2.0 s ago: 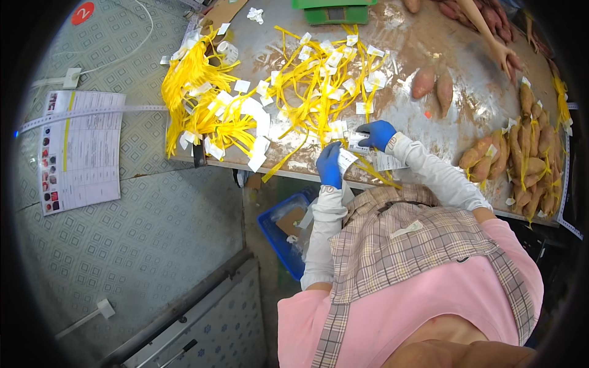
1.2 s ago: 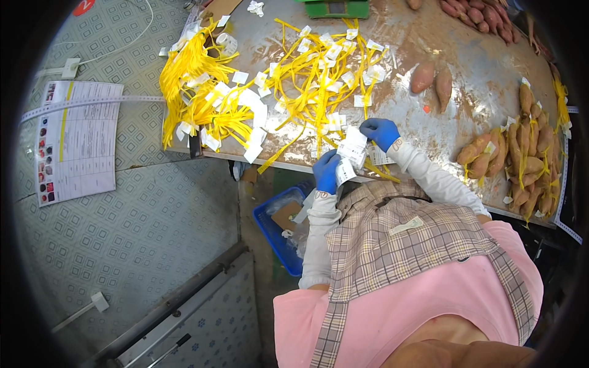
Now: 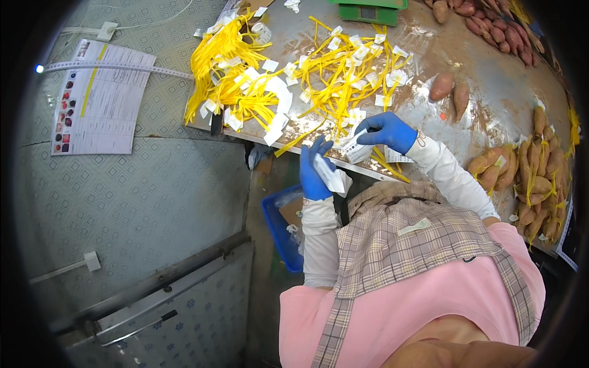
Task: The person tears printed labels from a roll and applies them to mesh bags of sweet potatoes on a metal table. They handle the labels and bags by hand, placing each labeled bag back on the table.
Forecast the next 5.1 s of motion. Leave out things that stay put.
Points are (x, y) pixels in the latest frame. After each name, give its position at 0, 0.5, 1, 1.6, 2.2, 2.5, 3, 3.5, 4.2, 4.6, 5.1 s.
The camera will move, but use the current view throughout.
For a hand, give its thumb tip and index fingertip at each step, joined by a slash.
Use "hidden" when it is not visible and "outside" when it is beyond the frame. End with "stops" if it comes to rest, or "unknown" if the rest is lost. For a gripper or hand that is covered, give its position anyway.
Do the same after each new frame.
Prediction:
long strip of white printed labels: (341, 167) (344, 177) (323, 151) (337, 150) (343, 152) (342, 153) (345, 146) (345, 144) (304, 81) (253, 88) (220, 265)
left hand: (304, 148)/(322, 137) (338, 150)/(349, 137) (336, 144)/(328, 125) (345, 145)/(349, 130) (344, 138)/(349, 120) (338, 123)/(346, 114) (344, 120)/(353, 110) (347, 125)/(357, 108) (336, 116)/(341, 85) (317, 143)/(305, 107) (298, 263)/(276, 248)
right hand: (362, 141)/(357, 138) (343, 170)/(337, 165) (320, 138)/(314, 129) (330, 132)/(323, 122) (326, 125)/(323, 118) (321, 114)/(302, 96) (327, 108)/(321, 104) (327, 109)/(308, 95) outside unknown

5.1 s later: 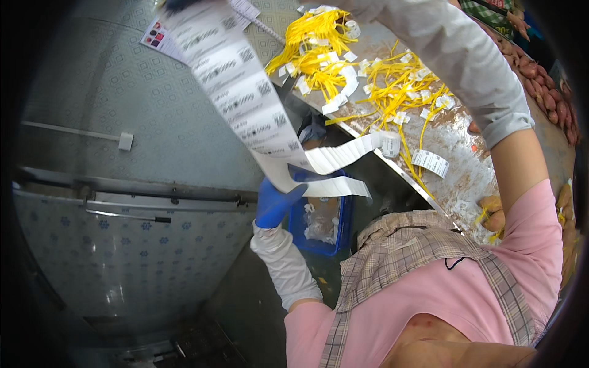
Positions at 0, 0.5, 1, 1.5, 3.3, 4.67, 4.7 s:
long strip of white printed labels: (258, 115) (220, 225) (193, 216) (264, 182) (295, 235) (291, 187) (290, 188)
left hand: (302, 187)/(292, 170) (166, 230)/(157, 177) (218, 256)/(224, 221) (286, 231)/(294, 217) (242, 221)/(242, 216) (277, 190)/(293, 181) (273, 190)/(291, 181)
right hand: (176, 6)/outside (141, 202)/(140, 185) (397, 142)/(402, 127) (467, 152)/(471, 143) (504, 157)/(506, 155) (288, 180)/(289, 174) (287, 178)/(287, 172)

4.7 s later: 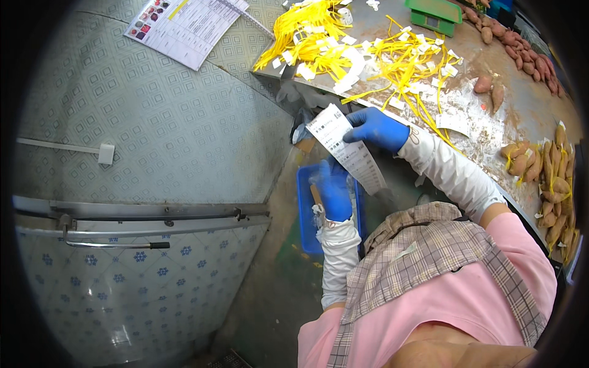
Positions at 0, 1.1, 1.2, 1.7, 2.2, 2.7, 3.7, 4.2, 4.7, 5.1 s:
long strip of white printed labels: (350, 152) (305, 126) (299, 130) (297, 119) (332, 135) (324, 154) (338, 146) (340, 144) (337, 161) (330, 159)
left hand: (323, 162)/(339, 150) (292, 124)/(292, 116) (278, 121)/(277, 112) (256, 117)/(269, 100) (331, 139)/(331, 134) (289, 135)/(292, 132) (331, 151)/(337, 142) (337, 150)/(342, 146) (310, 145)/(312, 140) (301, 137)/(304, 136)
right hand: (347, 138)/(341, 135) (296, 77)/(282, 97) (314, 107)/(301, 122) (313, 121)/(305, 118) (302, 98)/(295, 97) (329, 137)/(318, 143) (316, 115)/(310, 114) (317, 114)/(311, 113) (335, 132)/(325, 151) (341, 162)/(336, 161)

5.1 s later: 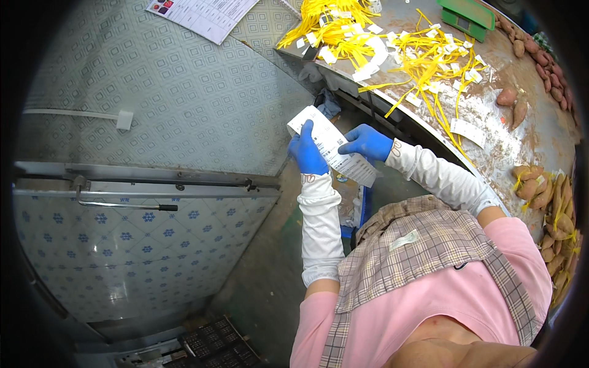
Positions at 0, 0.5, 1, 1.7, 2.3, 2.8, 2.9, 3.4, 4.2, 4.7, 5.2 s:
long strip of white printed labels: (333, 147) (356, 142) (353, 159) (344, 154) (365, 149) (365, 148) (363, 152) (349, 162) (378, 155) (363, 157) (361, 157)
left hand: (306, 123)/(311, 121) (352, 154)/(359, 147) (333, 146)/(337, 142) (322, 137)/(324, 134) (363, 154)/(372, 148) (365, 155)/(367, 149) (360, 154)/(362, 148) (331, 142)/(336, 138) (380, 161)/(383, 158) (350, 143)/(354, 139) (348, 136)/(354, 134)
right hand: (343, 152)/(340, 150) (347, 117)/(346, 118) (354, 137)/(347, 149) (352, 160)/(350, 157) (352, 124)/(348, 124) (350, 119)/(347, 121) (351, 112)/(340, 120) (359, 164)/(357, 165) (367, 124)/(365, 126) (375, 137)/(367, 155) (371, 157)/(369, 158)

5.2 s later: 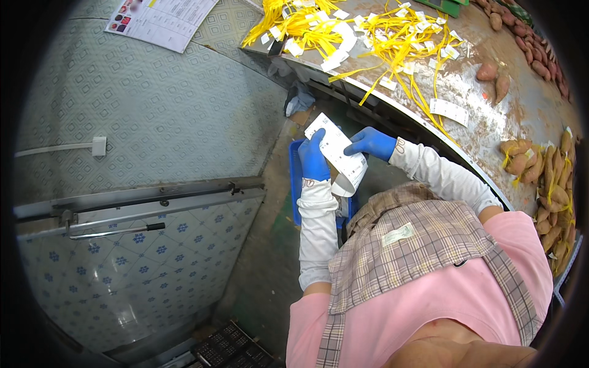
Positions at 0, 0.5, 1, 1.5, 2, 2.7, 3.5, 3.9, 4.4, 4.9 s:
long strip of white printed labels: (338, 152) (359, 148) (358, 144) (356, 152) (343, 154) (386, 121) (387, 127) (409, 149) (413, 124) (412, 85)
left hand: (321, 133)/(328, 128) (338, 149)/(356, 141) (360, 154)/(365, 150) (346, 150)/(358, 140) (336, 164)/(342, 176) (392, 132)/(391, 121) (394, 136)/(393, 134) (366, 122)/(385, 118) (288, 79)/(292, 65) (267, 23)/(272, 16)
right hand: (348, 152)/(346, 152) (347, 118)/(347, 120) (347, 118)/(347, 118) (348, 118)/(349, 125) (335, 121)/(333, 120) (377, 85)/(370, 88) (377, 93)/(369, 95) (406, 130)/(407, 130) (483, 165)/(480, 162) (518, 193)/(518, 198)

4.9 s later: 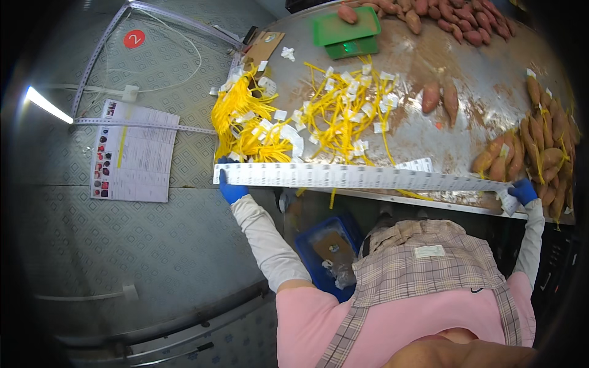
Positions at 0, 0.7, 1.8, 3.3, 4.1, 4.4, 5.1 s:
long strip of white printed labels: (364, 178) (362, 155) (371, 144) (512, 281) (519, 250) (518, 238) (506, 242)
left hand: (222, 171)/(222, 159) (276, 112)/(279, 103) (275, 73)/(286, 68) (509, 278)/(512, 272) (525, 243)/(529, 236) (522, 232)/(526, 228) (516, 233)/(519, 227)
right hand: (510, 190)/(513, 193) (500, 192)/(507, 195) (486, 250)/(491, 255) (533, 282)/(532, 273) (520, 267)/(520, 252) (500, 263)/(507, 248) (493, 261)/(492, 254)

